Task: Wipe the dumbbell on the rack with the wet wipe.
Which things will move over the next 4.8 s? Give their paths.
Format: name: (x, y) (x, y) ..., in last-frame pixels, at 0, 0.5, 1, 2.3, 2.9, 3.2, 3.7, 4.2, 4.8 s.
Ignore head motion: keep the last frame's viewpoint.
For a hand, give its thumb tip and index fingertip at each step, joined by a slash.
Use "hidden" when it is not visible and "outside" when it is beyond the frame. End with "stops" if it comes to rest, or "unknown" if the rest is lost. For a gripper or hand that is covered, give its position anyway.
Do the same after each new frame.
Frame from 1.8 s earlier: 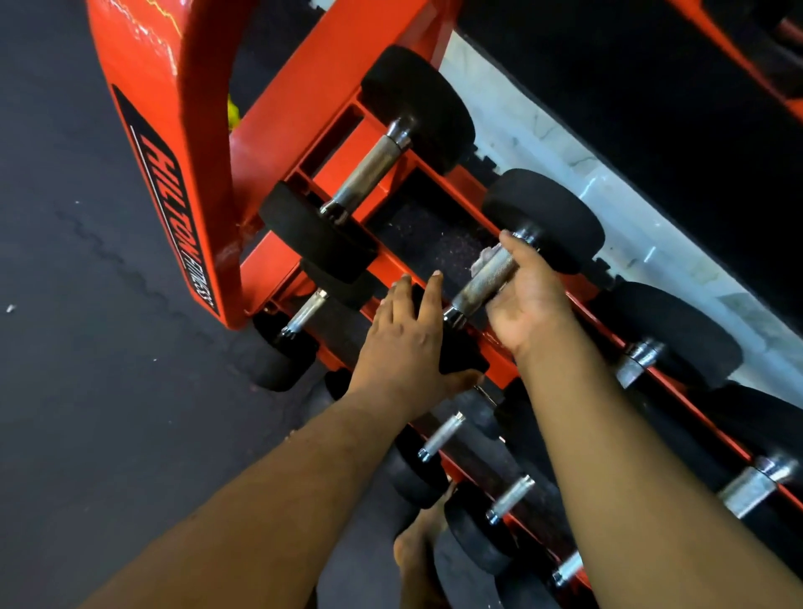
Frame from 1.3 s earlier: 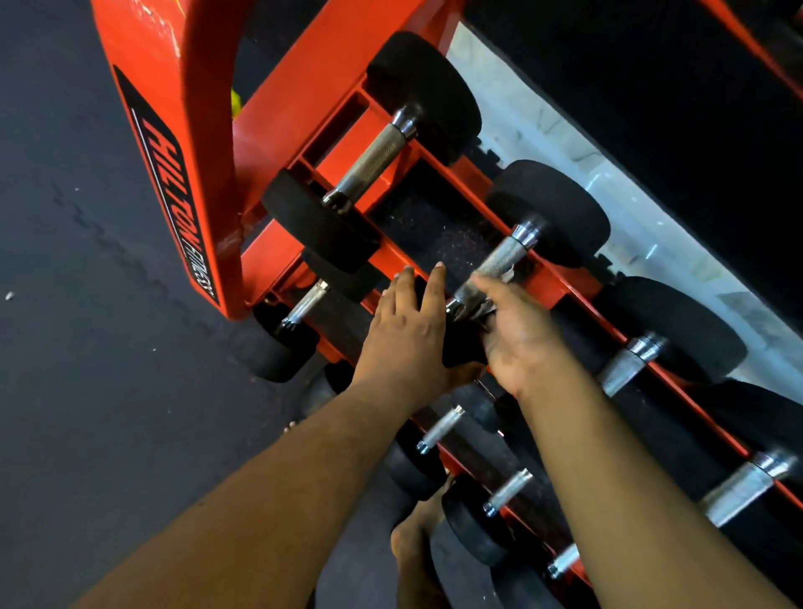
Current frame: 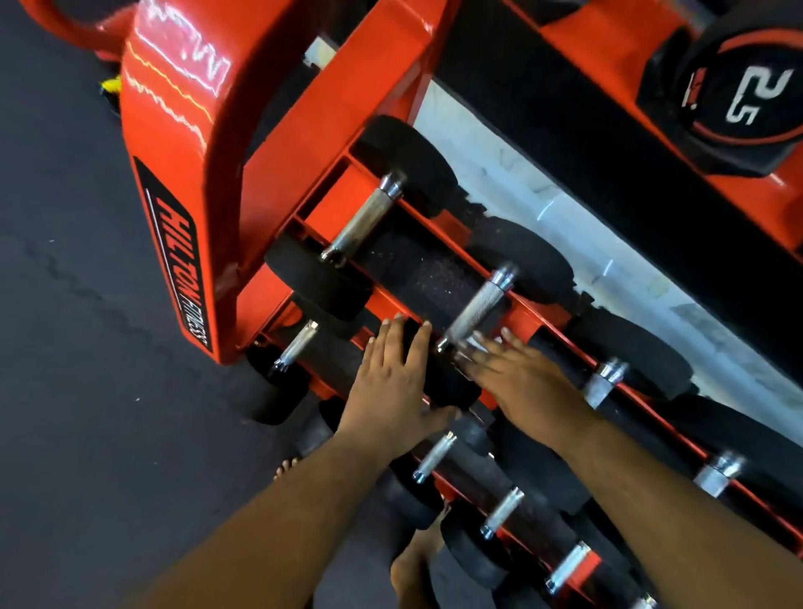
white wet wipe: (474, 344) (350, 235) (339, 251) hidden (365, 236) (388, 242) (380, 215) (341, 220) (363, 261)
left hand: (462, 407)/(424, 314) (353, 299)/(305, 214) (354, 294)/(301, 206) (355, 305)/(299, 205) stops
right hand: (496, 380)/(461, 360) (376, 241)/(352, 226) (366, 273)/(340, 236) (344, 258)/(362, 221) (373, 268)/(337, 262) (387, 233)/(385, 224) (366, 177)/(363, 185) (334, 206)/(333, 216) (353, 265)/(343, 266)

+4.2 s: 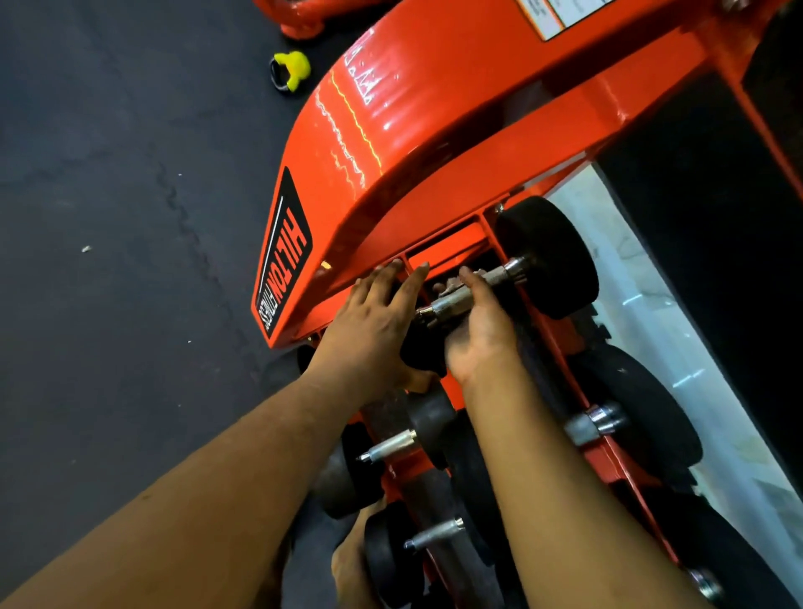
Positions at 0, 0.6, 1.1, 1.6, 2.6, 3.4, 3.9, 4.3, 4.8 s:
white wet wipe: (454, 289) (458, 336) (438, 309) (442, 308) (321, 370) (326, 373) (333, 369) (339, 366) (346, 367)
left hand: (430, 384)/(420, 258) (434, 382)/(420, 260) (431, 376)/(418, 256) (428, 380)/(405, 272) (316, 425)/(286, 368) (315, 408)/(288, 348) stops
right hand: (453, 272)/(449, 283) (446, 336)/(434, 332) (452, 355)/(430, 322) (455, 339)/(434, 310) (334, 376)/(327, 361) (331, 383)/(334, 365) (323, 365)/(343, 365) (327, 380)/(355, 358) (330, 377)/(316, 356)

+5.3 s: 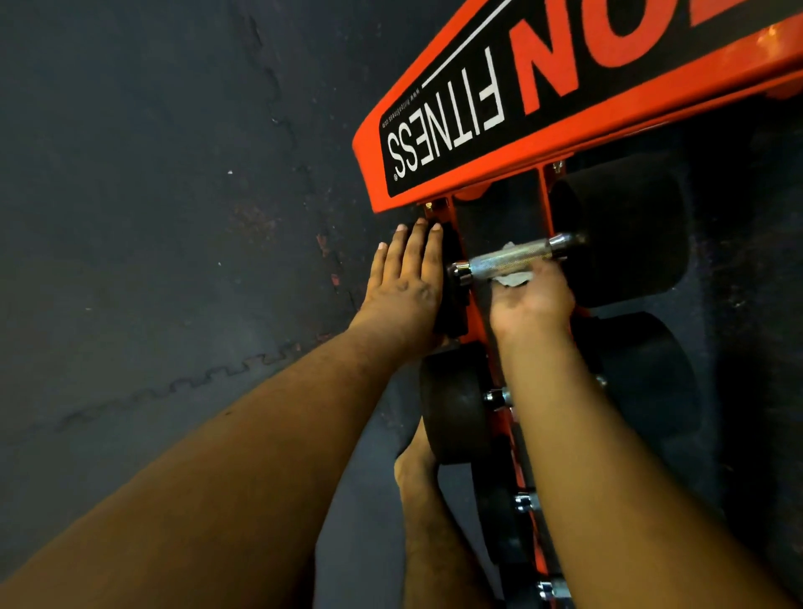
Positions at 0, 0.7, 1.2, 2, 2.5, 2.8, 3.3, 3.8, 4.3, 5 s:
white wet wipe: (513, 272) (507, 270) (499, 264) (484, 290) (492, 253) (482, 335) (517, 392) (494, 392) (508, 388) (508, 377)
left hand: (450, 334)/(429, 223) (449, 333)/(429, 223) (448, 334)/(426, 224) (456, 334)/(429, 223) (451, 335)/(429, 223) (463, 356)/(441, 267) (492, 459)/(463, 360) (491, 464)/(464, 361) stops
right hand: (526, 255)/(524, 243) (510, 232)/(508, 237) (504, 229)/(496, 239) (469, 285)/(465, 276) (476, 288)/(458, 246) (505, 358)/(490, 320) (508, 430)/(502, 388) (498, 397)/(509, 382) (507, 395)/(528, 378) (508, 409)/(490, 372)

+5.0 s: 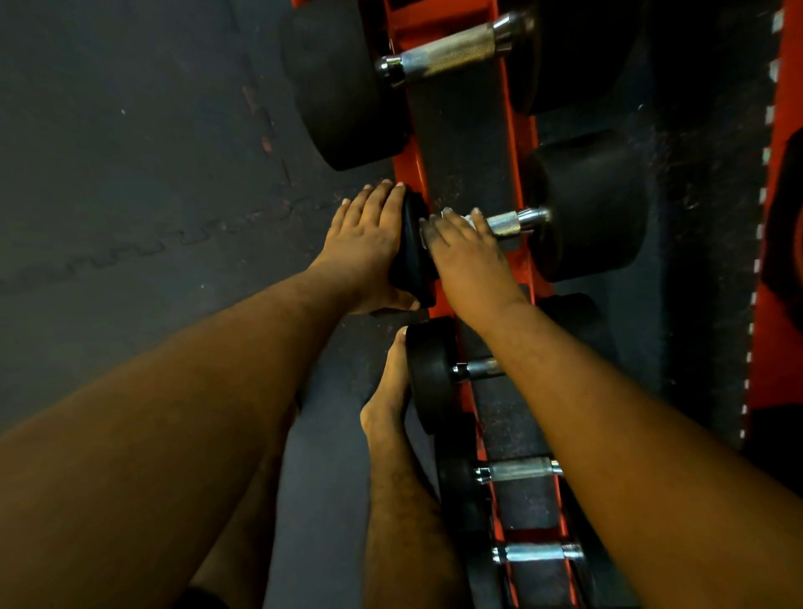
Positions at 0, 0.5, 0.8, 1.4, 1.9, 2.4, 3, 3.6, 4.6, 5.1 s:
white wet wipe: (447, 217) (494, 271) (493, 223) (481, 242) (454, 254) (443, 217) (457, 237) (445, 263) (473, 323) (473, 364)
left hand: (419, 306)/(394, 179) (419, 307)/(395, 179) (421, 307)/(396, 178) (420, 306)/(395, 181) (422, 305)/(392, 178) (422, 304)/(393, 177) (422, 304)/(396, 179) (417, 303)/(395, 177) (440, 382)/(424, 296) (452, 436)/(440, 331)
right hand: (445, 256)/(427, 214) (493, 270)/(494, 255) (509, 197)/(506, 202) (497, 197)/(487, 214) (442, 247)/(431, 249) (445, 247)/(427, 221) (463, 226)/(459, 220) (445, 260)/(437, 258) (488, 344)/(476, 309) (473, 391)/(469, 363)

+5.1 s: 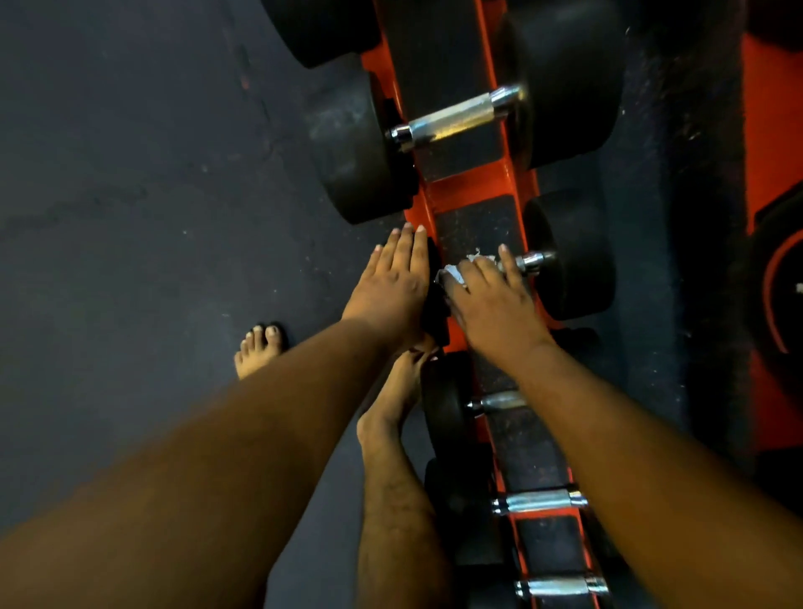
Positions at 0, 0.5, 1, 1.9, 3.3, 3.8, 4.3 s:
white wet wipe: (457, 272) (452, 273) (447, 274) (483, 263) (518, 273) (496, 261) (497, 258)
right hand: (458, 301)/(453, 273) (443, 275)/(455, 276) (450, 278)/(465, 272) (455, 300)/(449, 270) (521, 237)/(515, 239) (514, 236)/(508, 242) (517, 237)/(507, 239)

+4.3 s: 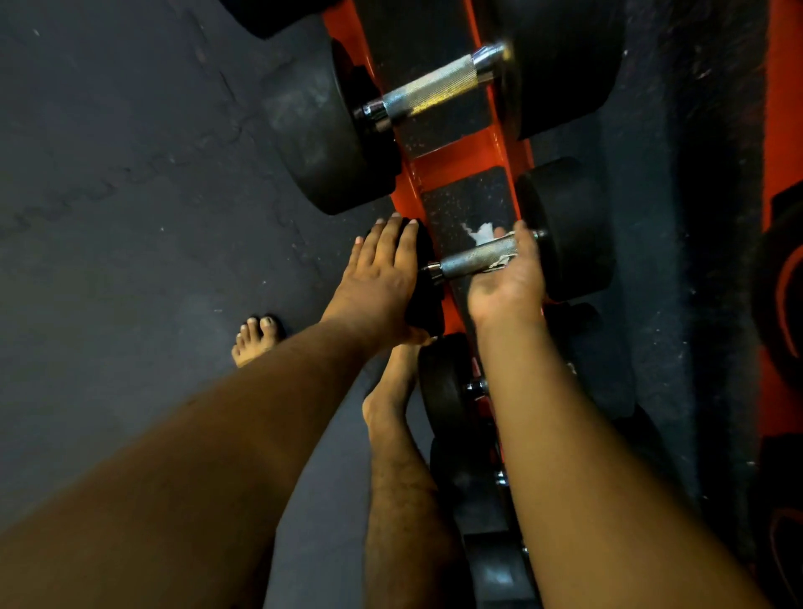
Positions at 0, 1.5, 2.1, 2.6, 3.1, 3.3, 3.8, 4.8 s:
white wet wipe: (487, 244) (459, 261) (441, 399) (492, 453) (500, 441) (492, 453) (488, 445) hidden
left hand: (435, 341)/(408, 217) (427, 340)/(404, 216) (419, 407)/(424, 386) (482, 451)/(480, 432) (498, 443)/(484, 431) (481, 446)/(471, 435) (479, 448)/(472, 435) (479, 449)/(438, 376)
right hand: (508, 220)/(497, 224) (451, 314)/(442, 261) (452, 398)/(451, 373) (514, 451)/(496, 431) (501, 449)/(496, 436) (495, 463)/(491, 437) (491, 438)/(488, 434) (489, 393)/(472, 371)

